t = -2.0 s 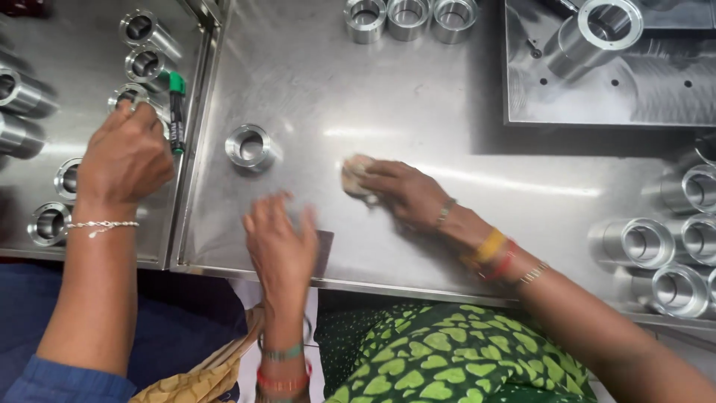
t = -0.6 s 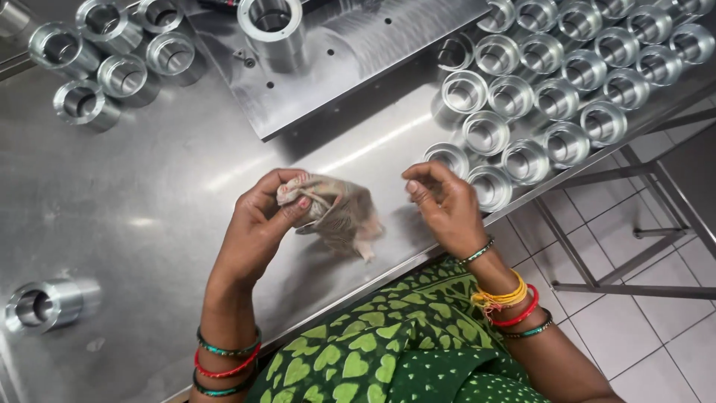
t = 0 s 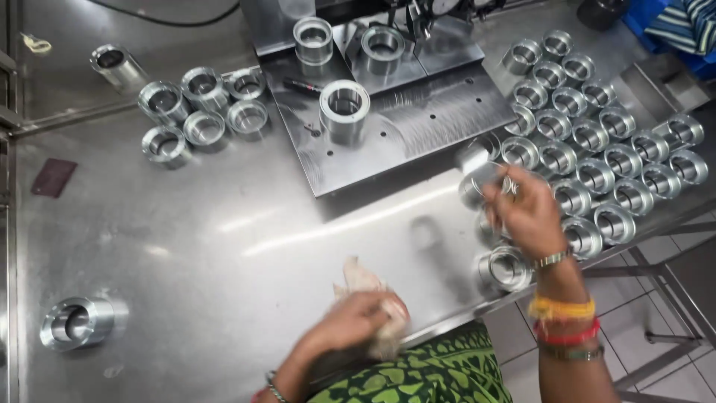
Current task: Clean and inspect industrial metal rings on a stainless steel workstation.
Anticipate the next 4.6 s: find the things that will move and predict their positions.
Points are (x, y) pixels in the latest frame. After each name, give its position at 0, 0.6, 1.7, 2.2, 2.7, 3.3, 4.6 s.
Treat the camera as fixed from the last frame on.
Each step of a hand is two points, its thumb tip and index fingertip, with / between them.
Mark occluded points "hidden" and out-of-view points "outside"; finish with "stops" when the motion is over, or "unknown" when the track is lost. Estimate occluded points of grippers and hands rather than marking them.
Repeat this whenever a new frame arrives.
beige patterned rag: (375, 308) (383, 298) (270, 219) stops
steel ring: (483, 185) (455, 40) (376, 243) (383, 266) (381, 263) (377, 257) (376, 225)
steel ring: (506, 269) (506, 269) (506, 269) (475, 240) (450, 36) (453, 68) hidden
steel ring: (505, 217) (505, 217) (505, 217) (505, 217) (505, 217) (505, 217) (495, 171)
left hand: (383, 307)/(399, 307) (397, 311)/(407, 311) (410, 269)/(402, 233) (406, 269)/(397, 263) (402, 271)/(396, 262) (399, 264)/(391, 245) (416, 267)/(410, 246)
right hand: (483, 189)/(482, 179) (459, 58)/(455, 46) (448, 258)/(447, 237) (486, 252)/(483, 242) (460, 64)/(458, 53) (450, 97)/(454, 91) (502, 188)/(502, 175)

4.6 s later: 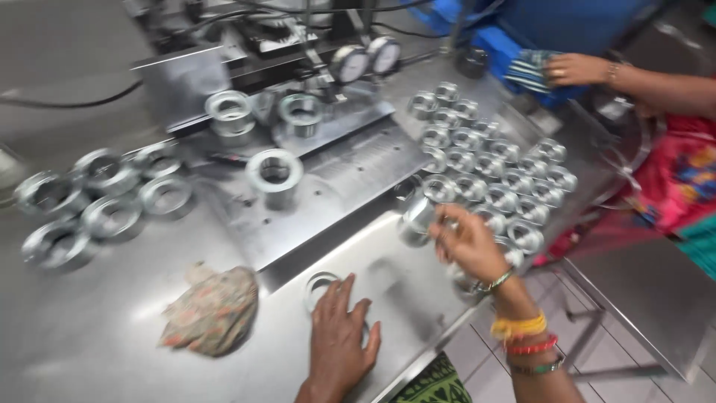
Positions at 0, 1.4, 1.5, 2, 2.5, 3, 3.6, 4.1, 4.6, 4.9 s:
steel ring: (420, 215) (399, 277) (382, 299) (375, 330) (383, 342) (384, 338) (379, 344) (379, 325) (380, 330) (385, 335)
steel ring: (415, 219) (415, 219) (415, 219) (423, 243) (367, 129) (347, 92) (388, 260) (357, 284) (361, 287) (364, 290)
steel ring: (400, 191) (400, 191) (400, 191) (400, 191) (400, 191) (400, 191) (400, 191) (407, 191) (401, 157) (348, 110)
left hand: (375, 325)/(364, 304) (380, 329)/(365, 299) (385, 325)/(361, 291) (374, 316)/(366, 303) (384, 327)/(377, 314) (383, 322)/(374, 312) (385, 333)/(371, 272) (380, 311)/(355, 302) (380, 316)/(355, 299) (386, 320)/(358, 298)
right hand: (429, 229)/(426, 217) (415, 292)/(410, 278) (396, 316)/(391, 301) (414, 259)/(418, 243) (380, 149)/(380, 140) (343, 103)/(343, 91) (392, 278)/(392, 269) (407, 223)/(403, 196) (405, 175)/(404, 171) (356, 121)/(353, 114)

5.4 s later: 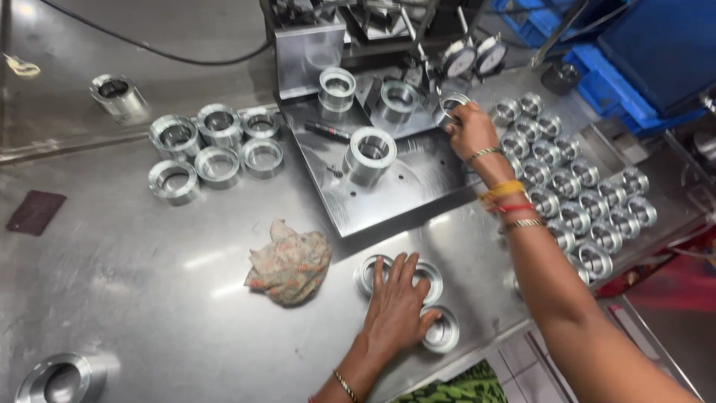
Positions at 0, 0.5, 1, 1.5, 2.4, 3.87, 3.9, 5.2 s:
steel ring: (376, 275) (380, 281) (375, 274) (376, 275) (377, 273) (371, 276) (371, 275) (361, 271)
steel ring: (439, 329) (433, 353) (435, 345) (435, 346) (431, 306) (430, 339) (429, 339) (421, 339)
steel ring: (423, 282) (441, 304) (439, 296) (437, 297) (440, 265) (439, 264) (439, 264) (433, 261)
steel ring: (452, 110) (444, 244) (417, 248) (409, 249) (404, 242) (401, 248) stops
steel ring: (523, 239) (523, 239) (508, 239) (465, 121) (484, 220) hidden hidden hidden
steel ring: (538, 291) (538, 291) (538, 291) (538, 291) hidden (455, 104) (454, 102) (446, 303)
left hand: (437, 318)/(420, 291) (436, 350)/(429, 319) (441, 340)/(421, 308) (443, 342)/(420, 306) (421, 299)/(430, 278) (423, 332)/(434, 273) (423, 331)/(434, 273) (433, 306)/(418, 264)
right hand: (451, 126)/(455, 119) (444, 260)/(443, 251) (495, 247)/(505, 244) (474, 137)/(472, 128) (490, 237)/(491, 229) (459, 124)/(457, 115) (456, 121)/(455, 111) (496, 227)/(502, 207)

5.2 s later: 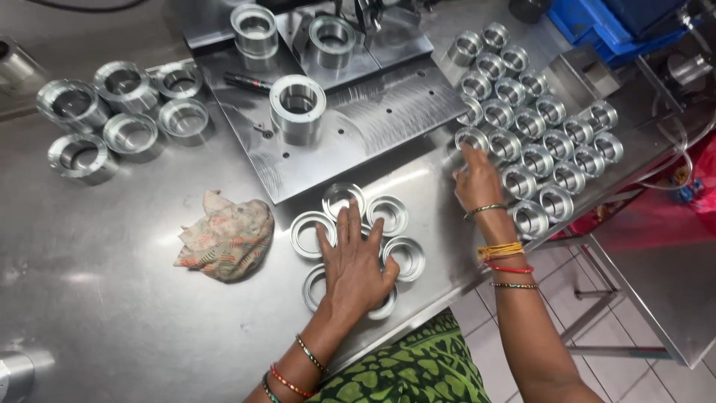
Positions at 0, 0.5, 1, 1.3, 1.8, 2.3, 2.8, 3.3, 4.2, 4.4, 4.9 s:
steel ring: (403, 259) (399, 259) (399, 256) (399, 258) (406, 258) (404, 261) (393, 264) (387, 264) (410, 258) stops
steel ring: (471, 143) (488, 119) (399, 18) (395, 21) (427, 170) (369, 173) stops
steel ring: (503, 146) (503, 146) (503, 146) (503, 146) (503, 146) (447, 126) (449, 151) (378, 24) (446, 183) (412, 185) (407, 186)
steel ring: (529, 219) (529, 219) (529, 219) (529, 219) (529, 219) (529, 219) (529, 219) (529, 219) (529, 219) (529, 219) (509, 212)
left hand: (392, 261)/(376, 219) (390, 258)/(379, 220) (393, 254)/(381, 219) (393, 254)/(380, 222) (400, 255)/(378, 231) (394, 255)/(373, 235) (393, 251)/(371, 228) (395, 252)/(372, 225) (405, 252)/(388, 222) (402, 250)/(385, 224) (399, 248)/(380, 232)
right hand: (458, 171)/(463, 148) (483, 138)/(485, 135) (399, 39)/(399, 28) (392, 46)/(395, 32) (433, 183)/(436, 175) (439, 144)/(438, 137) (463, 165)/(463, 160) (402, 47)/(398, 31) (451, 201)/(448, 188) (428, 205)/(424, 190) (497, 222)/(508, 215)

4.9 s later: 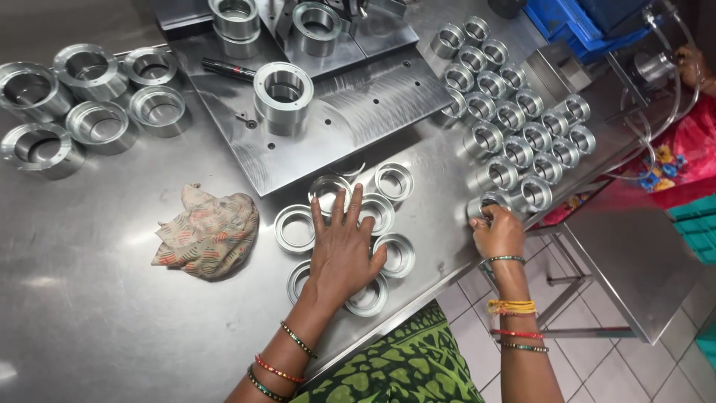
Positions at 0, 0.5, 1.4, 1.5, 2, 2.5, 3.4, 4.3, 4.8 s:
beige patterned rag: (208, 233) (208, 233) (208, 233) (208, 233) (208, 233) (208, 233) (180, 250) (30, 289) outside
steel ring: (374, 214) (367, 215) (374, 216) (375, 216) (364, 227) (350, 262) (372, 252) stops
steel ring: (329, 195) (322, 195) (329, 194) (331, 195) (314, 204) (282, 235) (310, 231) stops
steel ring: hidden hidden hidden hidden hidden (297, 289) (334, 278) stops
steel ring: (393, 255) (396, 251) (394, 252) (394, 252) (375, 269) (398, 289) stops
steel ring: (349, 163) (349, 163) (349, 163) (349, 163) (349, 163) (332, 210) (351, 209) stops
steel ring: (393, 181) (393, 181) (393, 181) (393, 181) (393, 181) (376, 209) (392, 208) stops
steel ring: (489, 208) (389, 42) (410, 104) (427, 141) (406, 234) (393, 264) (410, 247) stops
left hand: (382, 248)/(363, 232) (383, 243)/(363, 218) (383, 246)/(364, 218) (384, 249)/(368, 218) (372, 257)/(353, 202) (366, 251)/(337, 215) (204, 268)/(185, 238) (35, 272)/(4, 248) outside
right hand: (477, 218)/(488, 211) (409, 61)/(408, 44) (414, 116)/(419, 107) (432, 157)/(436, 149) (410, 234)/(404, 222) (375, 227)/(368, 211) (411, 182)/(409, 189) unknown

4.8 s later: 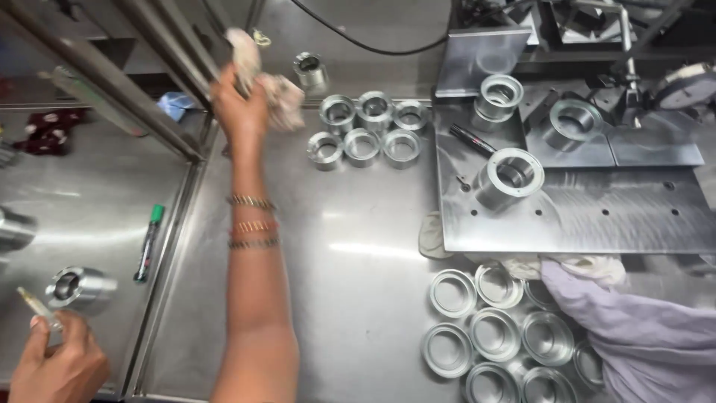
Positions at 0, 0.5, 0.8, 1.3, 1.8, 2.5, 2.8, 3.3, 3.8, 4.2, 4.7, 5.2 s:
beige patterned rag: (266, 87) (311, 136) (311, 136) (311, 136) (311, 136) hidden hidden hidden hidden hidden hidden hidden
lavender cloth: hidden outside (628, 352) outside (481, 351) (394, 344) (399, 341) (458, 358) (491, 392) (508, 402) outside outside
white crumpled cloth: (565, 269) (565, 269) (565, 269) (595, 293) (591, 285) hidden hidden hidden hidden hidden hidden hidden
steel ring: (492, 385) (492, 385) (492, 385) (492, 385) (492, 385) (492, 385) (492, 385) (492, 385) hidden hidden hidden outside
left hand: (261, 82)/(232, 61) (483, 327)/(494, 312) (546, 353)/(536, 310) (538, 354)/(541, 295) (481, 339)/(485, 317) (373, 326)/(357, 274) (365, 308)/(352, 274) (298, 315)/(296, 293) (429, 397)/(420, 369) (430, 382)/(429, 371) outside outside

